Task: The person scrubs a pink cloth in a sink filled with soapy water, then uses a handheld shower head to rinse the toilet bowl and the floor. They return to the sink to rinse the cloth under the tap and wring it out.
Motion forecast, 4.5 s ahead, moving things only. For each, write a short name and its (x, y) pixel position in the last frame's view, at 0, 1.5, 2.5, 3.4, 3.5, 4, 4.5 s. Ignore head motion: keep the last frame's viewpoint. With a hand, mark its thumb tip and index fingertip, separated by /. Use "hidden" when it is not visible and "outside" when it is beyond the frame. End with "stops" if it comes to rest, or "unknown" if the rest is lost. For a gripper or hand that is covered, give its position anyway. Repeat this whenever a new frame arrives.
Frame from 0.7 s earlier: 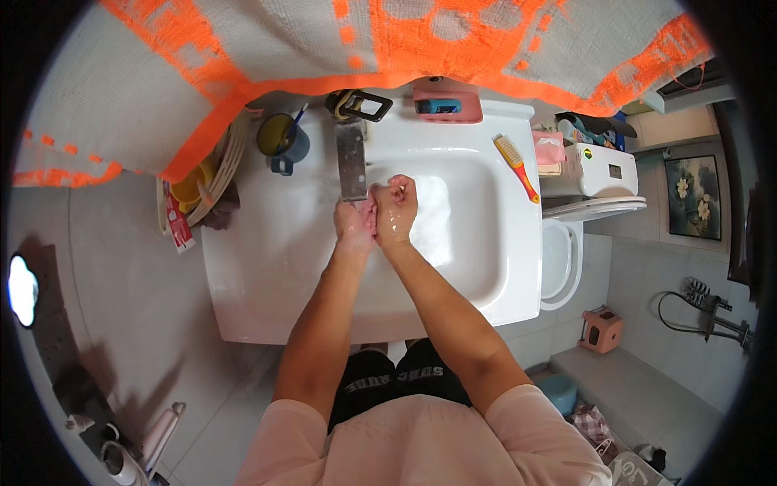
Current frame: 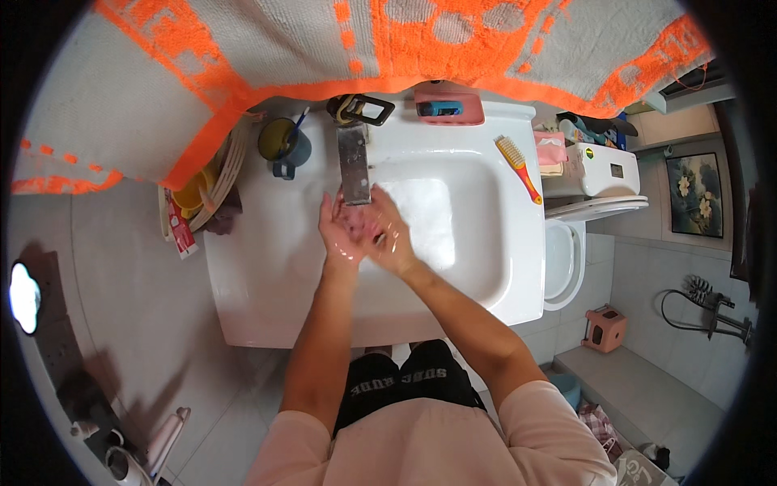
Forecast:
pink cloth: (362, 222) (357, 222) (436, 234) (392, 230) (369, 229) (461, 249) (537, 291)
dark metal faucet lever: (365, 108) (365, 108) (365, 108) (358, 116) (356, 123) stops
left hand: (339, 197)/(359, 190) (343, 200)/(358, 198) (436, 251)/(430, 223) (376, 233)/(377, 211) (373, 231)/(375, 206) (415, 275)/(431, 228) (493, 306)/(514, 192)
right hand: (361, 218)/(363, 197) (349, 210)/(360, 205) (439, 185)/(434, 160) (393, 189)/(375, 135) (401, 193)/(389, 136) (502, 240)/(495, 216) (561, 225)/(545, 183)

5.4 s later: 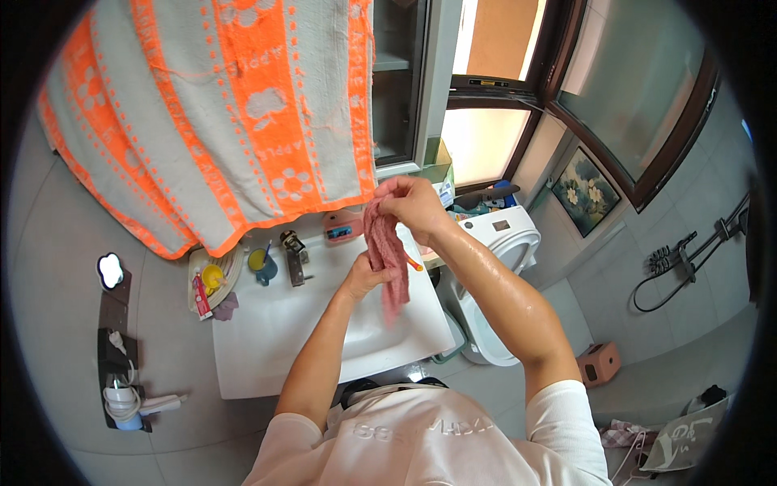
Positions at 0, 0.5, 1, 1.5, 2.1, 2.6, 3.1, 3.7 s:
pink cloth: (387, 253) (378, 271) (378, 291) (367, 309) (372, 280) (376, 301) (398, 305) (510, 333)
left hand: (397, 273)/(397, 254) (361, 270)/(382, 269) (375, 310)/(374, 294) (381, 312)/(381, 310) (372, 297)/(369, 295) (367, 302)/(367, 295) (386, 303)/(384, 294) (509, 332)/(508, 327)
right hand: (382, 207)/(379, 197) (393, 253)/(390, 247) (392, 299)/(383, 283) (386, 296)/(374, 282) (397, 295)/(385, 278) (384, 307)/(384, 301) (399, 317)/(400, 308) (525, 334)/(531, 322)

